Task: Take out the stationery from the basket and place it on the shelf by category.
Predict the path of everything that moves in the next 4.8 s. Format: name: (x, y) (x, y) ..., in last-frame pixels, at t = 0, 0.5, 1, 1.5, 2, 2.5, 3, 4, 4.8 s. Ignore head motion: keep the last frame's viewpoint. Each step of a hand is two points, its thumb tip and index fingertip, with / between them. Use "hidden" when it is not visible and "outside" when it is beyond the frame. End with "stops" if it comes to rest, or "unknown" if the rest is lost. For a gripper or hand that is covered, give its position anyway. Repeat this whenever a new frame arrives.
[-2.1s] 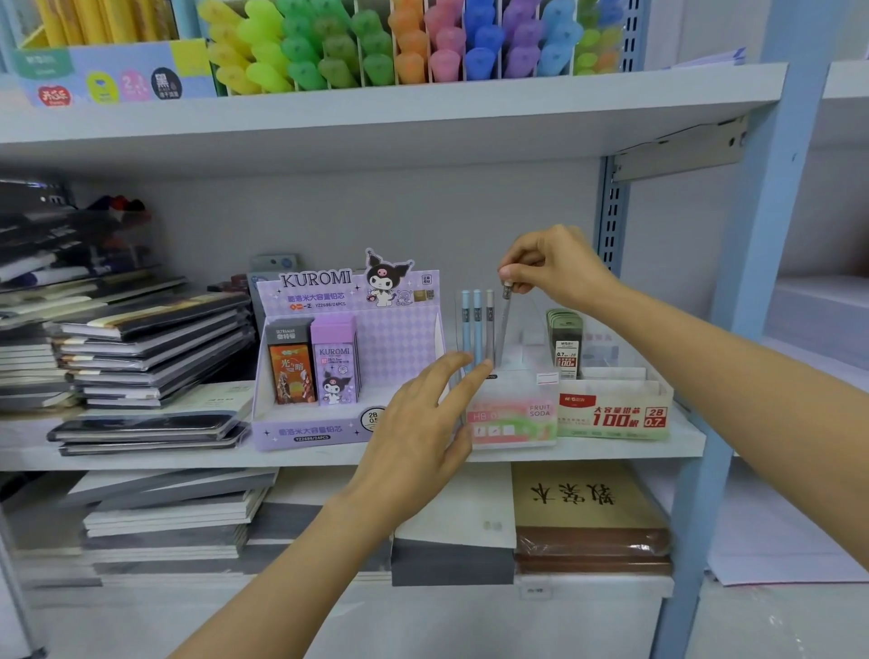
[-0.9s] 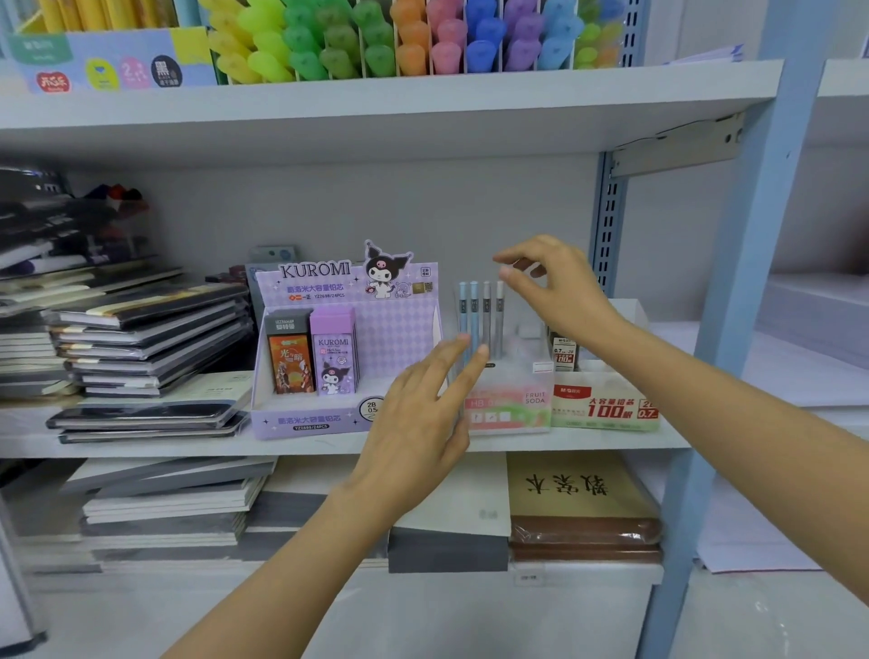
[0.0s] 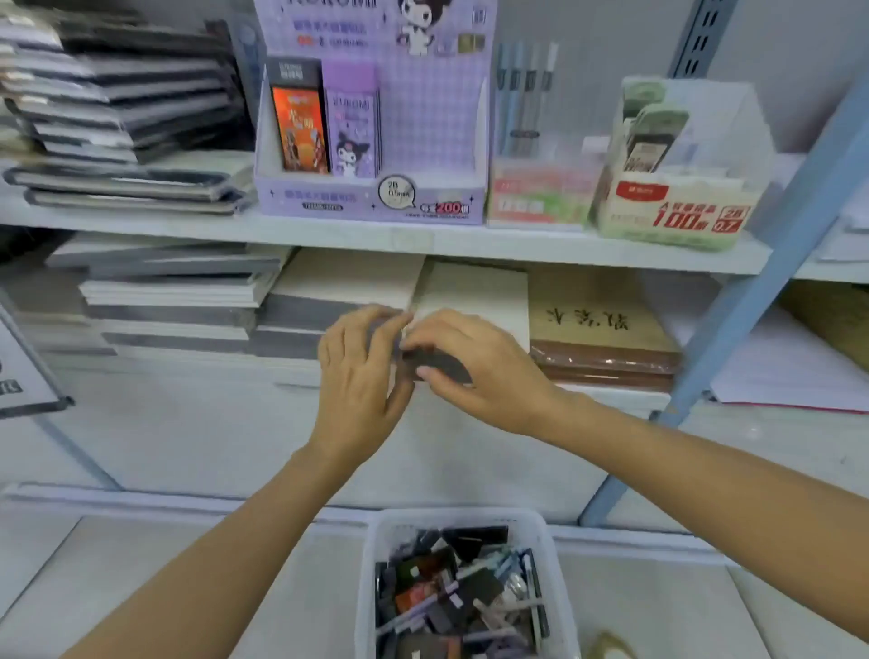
black holographic lead case: hidden hidden hidden hidden (414, 560) (411, 503) (395, 455) (403, 29) (265, 69)
orange-label lead case: hidden (424, 583) (423, 582) (421, 558) (365, 547) (360, 547) (350, 464) (278, 214) (214, 203)
dark purple-label lead case: hidden hidden hidden hidden (340, 530) (337, 526) (330, 460) (295, 287) (161, 192)
left hand: (401, 361)/(400, 317) (387, 597)/(386, 549) (399, 602)/(398, 577) (404, 546)/(402, 540) (365, 516)/(379, 519) (381, 519)/(378, 521) (389, 449)/(379, 448) (292, 188)/(312, 178) (222, 171)/(233, 170)
right hand: (421, 363)/(407, 340) (449, 593)/(447, 538) (443, 579)/(445, 534) (432, 566)/(427, 542) (421, 547)/(418, 527) (413, 508)/(412, 495) (398, 408)/(373, 408) outside (276, 36)/(272, 25)

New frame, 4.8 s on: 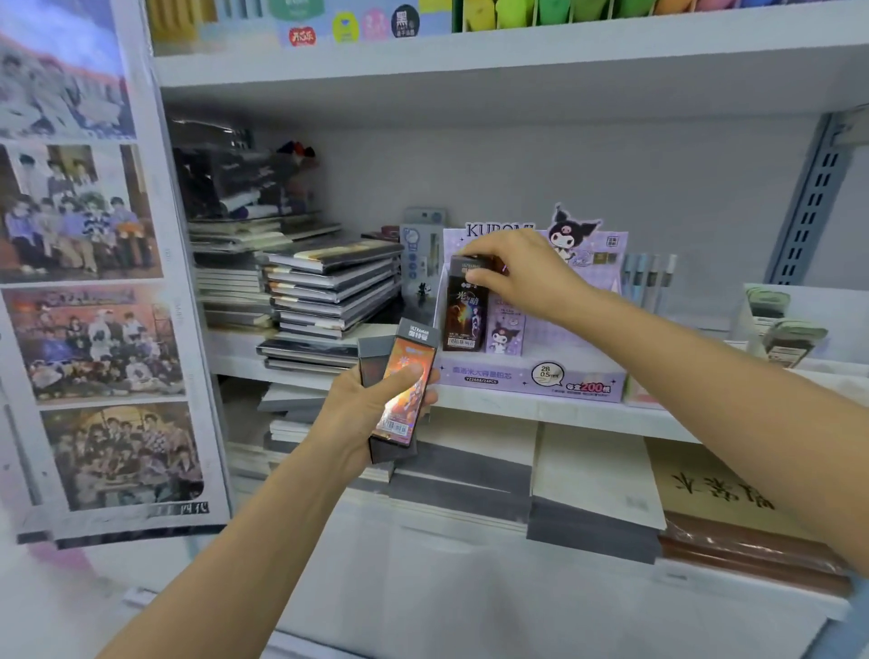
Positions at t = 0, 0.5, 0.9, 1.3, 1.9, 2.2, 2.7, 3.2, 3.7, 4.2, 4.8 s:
orange-label lead case: (405, 385) (400, 387) (429, 388) (496, 293) (477, 314) (472, 317) stops
dark purple-label lead case: (376, 380) (368, 378) (398, 382) (409, 404) (391, 398) (396, 400) (435, 401) (520, 368) (612, 262) (563, 300) (557, 305)
left hand: (422, 368)/(424, 363) (423, 379)/(420, 367) (449, 383)/(450, 369) (415, 376)/(442, 365) (402, 366)/(411, 362) (409, 370)/(417, 368) (454, 370)/(459, 377) (507, 378)/(512, 366) (527, 406)/(526, 345) (507, 419)/(519, 359) (502, 423)/(517, 360)
right hand: (466, 274)/(460, 264) (464, 282)/(455, 262) (448, 314)/(441, 306) (526, 257)/(522, 259) (479, 278)/(481, 277) (467, 285)/(469, 269) (476, 313)/(450, 283) (527, 306)/(524, 310) (613, 235)/(622, 236) (559, 284)/(573, 284) (562, 285)/(554, 281)

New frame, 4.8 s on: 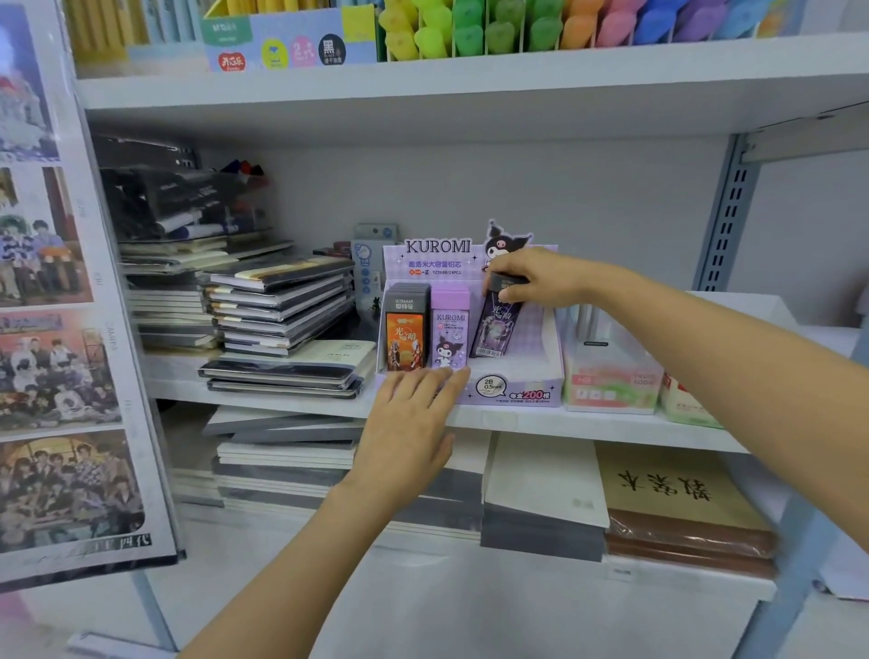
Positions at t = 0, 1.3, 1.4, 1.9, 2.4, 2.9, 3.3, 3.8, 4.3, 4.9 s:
pastel gradient pen: hidden outside outside outside outside outside outside outside (516, 557) (703, 368)
grey pen: hidden hidden hidden hidden hidden outside outside outside (512, 572) (627, 385)
mint green pen: hidden outside outside outside outside outside outside outside (505, 579) (640, 380)
green-capped lead case: hidden outside outside outside outside outside outside outside (576, 623) (756, 325)
left hand: (447, 433)/(460, 371) outside outside outside outside outside outside outside (543, 588)/(529, 615) (646, 361)/(651, 399)
right hand: (501, 296)/(494, 293) outside outside outside outside outside outside outside/(517, 642) (547, 595)/(523, 555) (785, 283)/(779, 276)

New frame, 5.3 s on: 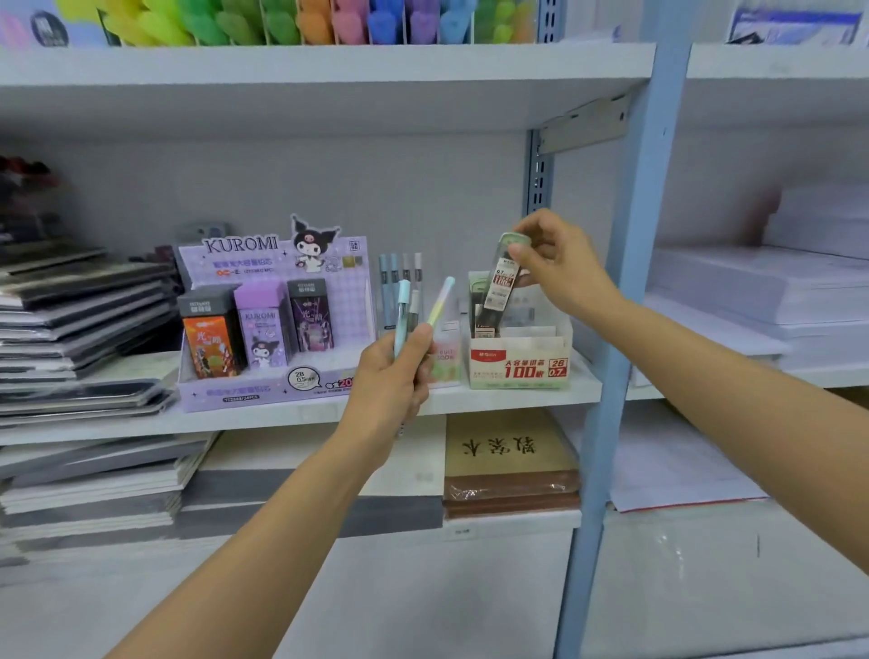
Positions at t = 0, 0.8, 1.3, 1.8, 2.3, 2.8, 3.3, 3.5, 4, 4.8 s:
pastel gradient pen: (434, 315) (442, 333) (368, 367) (394, 267) (432, 261) (433, 278) (433, 289) (435, 298) stops
grey pen: (411, 333) (406, 339) (314, 348) (329, 312) (376, 291) (370, 295) (368, 293) (365, 289) (395, 267) (407, 278)
mint green pen: (401, 330) (393, 340) (290, 352) (304, 322) (353, 302) (348, 297) (344, 296) (339, 294) (329, 301) (323, 317)
green-capped lead case: (501, 279) (483, 315) stops
left hand: (424, 322)/(434, 352) (443, 341)/(426, 360) (362, 347)/(362, 343) (336, 329)/(358, 327) (362, 310)/(384, 312) (356, 305)/(380, 308) (357, 304)/(381, 309) (356, 300)/(381, 302) (363, 304)/(384, 310) (324, 319)/(351, 317)
right hand: (512, 246)/(513, 241) (455, 299)/(444, 293) (396, 389)/(393, 382) (415, 221)/(413, 220) (435, 225)/(446, 226) (429, 246)/(442, 244) (427, 250)/(437, 251) (437, 230)/(440, 232) (420, 223)/(410, 224) (416, 226)/(420, 228)

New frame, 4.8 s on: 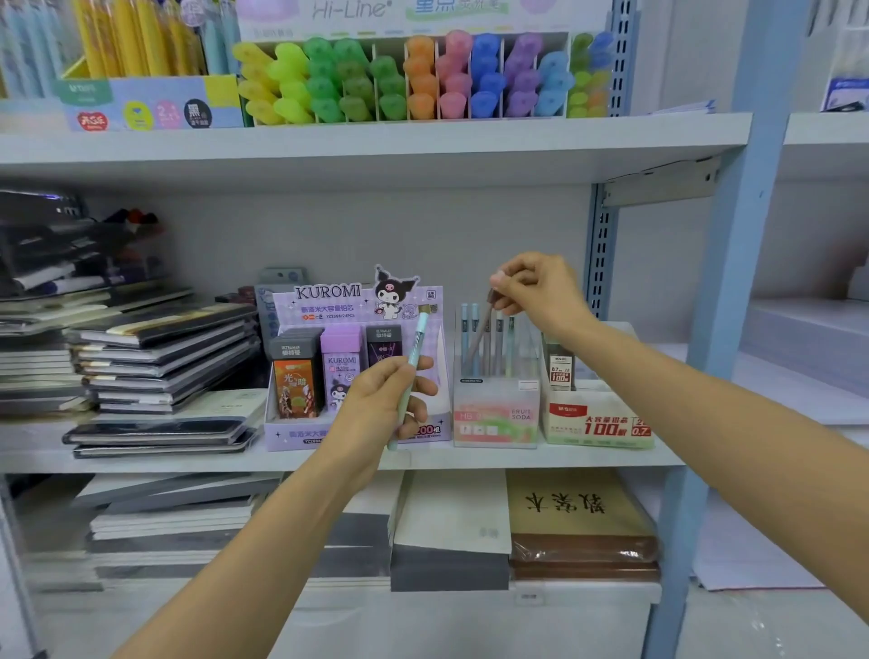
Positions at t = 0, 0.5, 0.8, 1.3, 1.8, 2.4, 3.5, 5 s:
grey pen: (481, 326) (472, 339) (467, 341) stops
mint green pen: (411, 367) (414, 369) (413, 372) (416, 372) (456, 346) (487, 335) (477, 340) (477, 340)
left hand: (408, 367)/(434, 366) (413, 370)/(433, 364) (413, 373)/(433, 367) (415, 375)/(433, 366) (450, 365)/(459, 353) (470, 416)/(480, 358) outside outside
right hand: (495, 278)/(498, 280) (470, 301)/(478, 300) (456, 305)/(475, 307) (458, 299)/(471, 308) (470, 313)/(458, 309) (495, 301)/(488, 298) (422, 658)/outside outside

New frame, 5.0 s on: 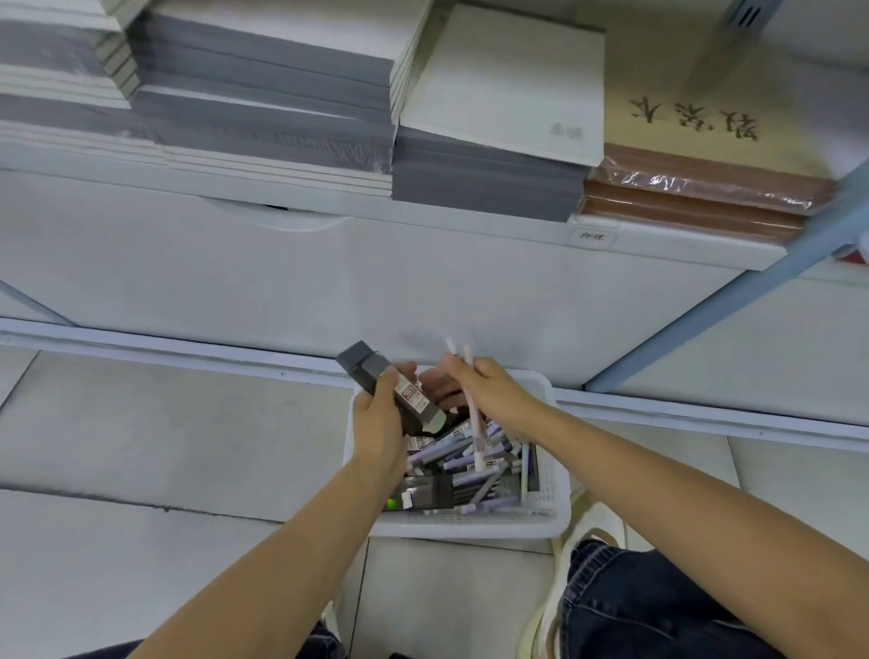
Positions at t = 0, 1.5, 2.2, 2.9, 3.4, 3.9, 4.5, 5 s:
pale pink pen: (478, 405) (573, 80) hidden hidden hidden hidden hidden hidden
pale pink pen: (464, 387) outside hidden hidden hidden hidden hidden outside
green-capped lead case: (405, 394) outside outside hidden outside hidden hidden outside
dark grey lead case: (367, 371) outside hidden hidden hidden hidden hidden hidden
left hand: (396, 371)/(415, 370) outside outside unknown
right hand: (441, 354)/(419, 375) (550, 71)/(490, 61) unknown

